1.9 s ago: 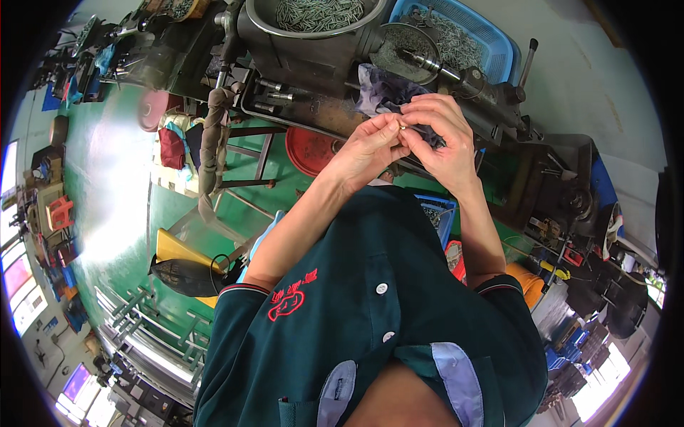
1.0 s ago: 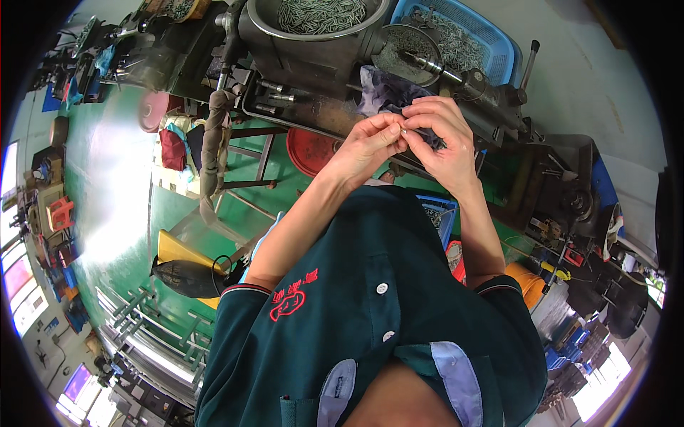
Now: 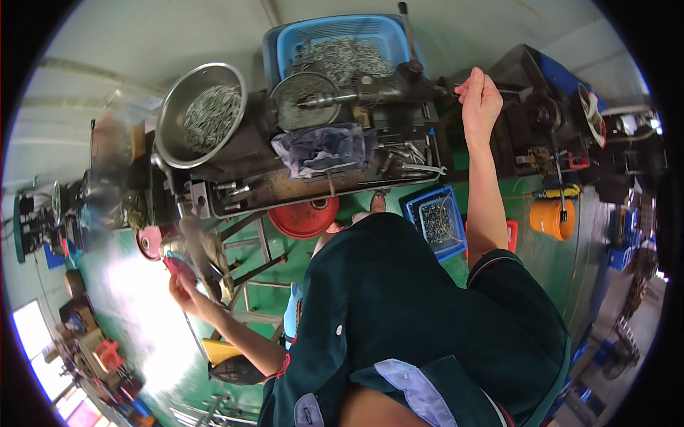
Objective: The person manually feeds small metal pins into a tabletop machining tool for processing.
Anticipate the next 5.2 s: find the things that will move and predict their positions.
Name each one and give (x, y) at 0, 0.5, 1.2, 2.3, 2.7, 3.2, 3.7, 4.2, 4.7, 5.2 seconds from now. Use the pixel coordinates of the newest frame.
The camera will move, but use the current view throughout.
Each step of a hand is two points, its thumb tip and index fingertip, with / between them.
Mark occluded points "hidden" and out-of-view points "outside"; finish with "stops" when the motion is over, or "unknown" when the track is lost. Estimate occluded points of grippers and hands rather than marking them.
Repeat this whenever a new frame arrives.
silver open-end wrench: (424, 168) (424, 168) (424, 168) (457, 136) (444, 107) (436, 98) (432, 98) hidden hidden hidden
left hand: (181, 276)/(176, 271) (185, 283)/(179, 284) (179, 276)/(171, 283) (437, 107)/(437, 94) (445, 115)/(423, 82) (441, 112)/(420, 84) (442, 109)/(421, 85) (443, 109)/(423, 88) (444, 109)/(429, 88) (443, 109)/(429, 87)
right hand: (475, 69)/(463, 87) (494, 99)/(477, 109) (431, 150)/(433, 148) (459, 153)/(455, 156) (448, 109)/(446, 126) (436, 95)/(436, 112) (430, 92)/(430, 107) (426, 78)/(430, 88) (427, 70)/(428, 83) (425, 70)/(427, 82)

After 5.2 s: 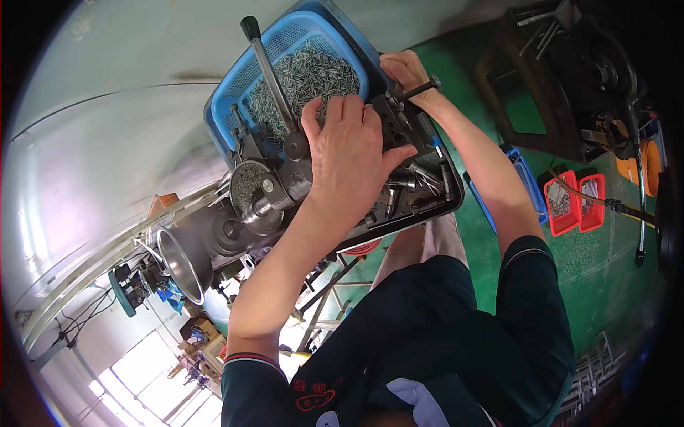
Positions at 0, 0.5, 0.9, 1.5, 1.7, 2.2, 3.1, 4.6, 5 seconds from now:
silver open-end wrench: hidden hidden hidden hidden hidden hidden (424, 180) (427, 199) (427, 199)
cloth-wrapped lever: (247, 324) (247, 324) (247, 324) (247, 324) (247, 324) (247, 324) (247, 324) (260, 299) (260, 302)
left hand: (408, 149)/(371, 121) (406, 152)/(368, 117) (406, 155)/(367, 114) (407, 156)/(370, 117) (408, 154)/(371, 120) (407, 146)/(370, 120) (228, 319)/(223, 306) (273, 315)/(262, 315) (270, 315)/(269, 317)
right hand: (383, 60)/(399, 73) (382, 61)/(397, 73) (383, 68)/(397, 75) (398, 83)/(411, 89) (401, 86)/(413, 92) (401, 84)/(409, 92) (443, 187)/(439, 183) (173, 240)/(172, 239) (224, 189)/(224, 183)

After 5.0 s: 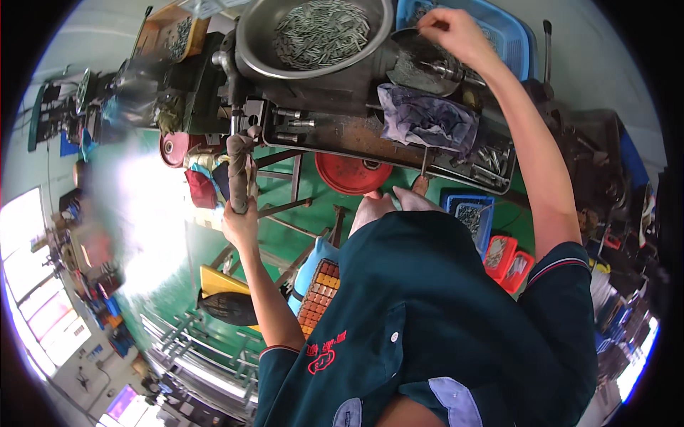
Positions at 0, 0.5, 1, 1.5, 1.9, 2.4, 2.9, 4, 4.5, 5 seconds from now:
small metal pin: (417, 27) (397, 57) (393, 56) (394, 56) hidden hidden hidden hidden hidden hidden
cloth-wrapped lever: (238, 174) (233, 178) (234, 177) (225, 176) (205, 168) (202, 173) (203, 173) (202, 175) (203, 172) (231, 175)
steel lever with black grip: (547, 50) (547, 50) (547, 50) (547, 50) (557, 80) (563, 110) (560, 126) (559, 123) (555, 92) (545, 49)
left hand: (251, 197)/(241, 200) (250, 200)/(239, 205) (249, 201)/(239, 206) (236, 196)/(224, 199) (209, 191)/(202, 191) (209, 195)/(204, 198) (211, 195)/(204, 197) (212, 196)/(204, 198) (211, 195)/(204, 198) (241, 200)/(231, 203)
right hand: (423, 31)/(423, 28) (405, 61)/(406, 54) (402, 58)/(402, 51) (404, 60)/(408, 52) (451, 16)/(457, 14) (576, 125)/(586, 123) (569, 149)/(579, 153) (569, 146)/(580, 150) (428, 50)/(430, 44) (399, 59)/(398, 53)

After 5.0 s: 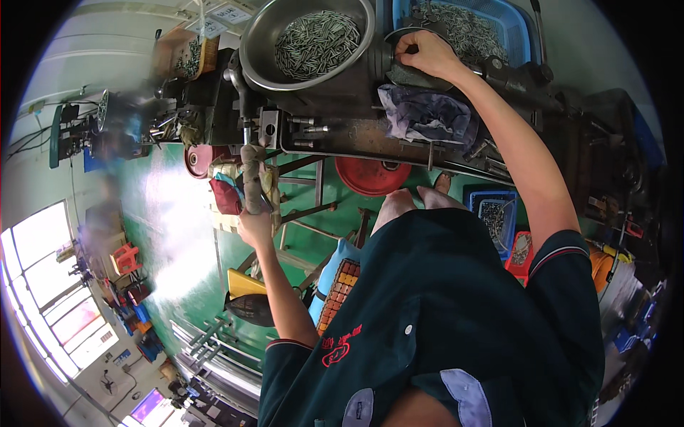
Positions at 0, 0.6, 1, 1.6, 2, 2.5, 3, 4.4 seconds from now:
small metal pin: hidden (421, 120) (437, 134) (446, 134) (450, 136) (420, 83) (393, 46) hidden
cloth-wrapped lever: (252, 180) (258, 190) (258, 190) (258, 190) (258, 190) (258, 190) (258, 190) (226, 179)
left hand: (263, 204)/(254, 207) (372, 169)/(372, 164) (412, 156)/(421, 156) (423, 152)/(436, 154) (431, 156)/(442, 158) (384, 165)/(375, 150) (252, 206)/(240, 207) (233, 197)/(226, 200)
right hand: (400, 59)/(399, 52) (423, 128)/(425, 123) (432, 161)/(434, 154) (442, 161)/(443, 155) (447, 165)/(448, 159) (441, 104)/(446, 100) (404, 50)/(403, 45) (527, 18)/(515, 12)

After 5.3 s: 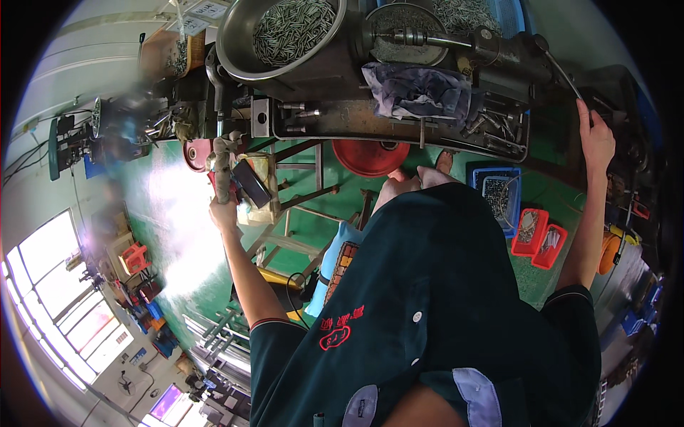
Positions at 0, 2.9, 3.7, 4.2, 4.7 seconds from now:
small metal pin: hidden (321, 63) (321, 63) (344, 54) (371, 46)
cloth-wrapped lever: hidden (208, 187) (209, 186) (220, 177) (242, 176)
steel lever with black grip: (563, 76) hidden hidden outside outside

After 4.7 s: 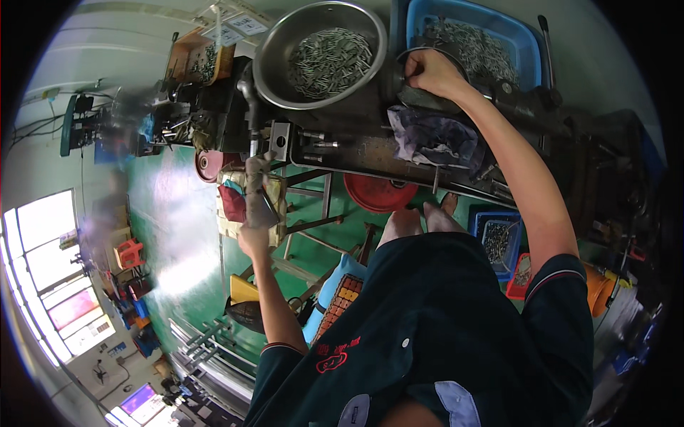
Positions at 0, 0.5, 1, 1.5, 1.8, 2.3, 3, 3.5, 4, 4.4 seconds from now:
small metal pin: (397, 85) (431, 81) (440, 157) (446, 159) (448, 160) (454, 158) (453, 158) (431, 105) (411, 68) (404, 72)
left hand: (265, 218)/(255, 221) (307, 196)/(286, 182) (412, 169)/(421, 168) (416, 170)/(428, 170) (420, 174)/(431, 172) (423, 172)/(435, 173) (425, 174)/(437, 174) (411, 182)/(410, 172) (274, 209)/(253, 204) (278, 210)/(268, 213)
right hand: (413, 83)/(411, 75) (436, 86)/(433, 77) (431, 170)/(423, 162) (433, 175)/(429, 169) (435, 176)/(431, 172) (439, 178)/(436, 172) (441, 178)/(438, 172) (439, 154)/(441, 152) (418, 75)/(416, 65) (415, 78)/(412, 68)

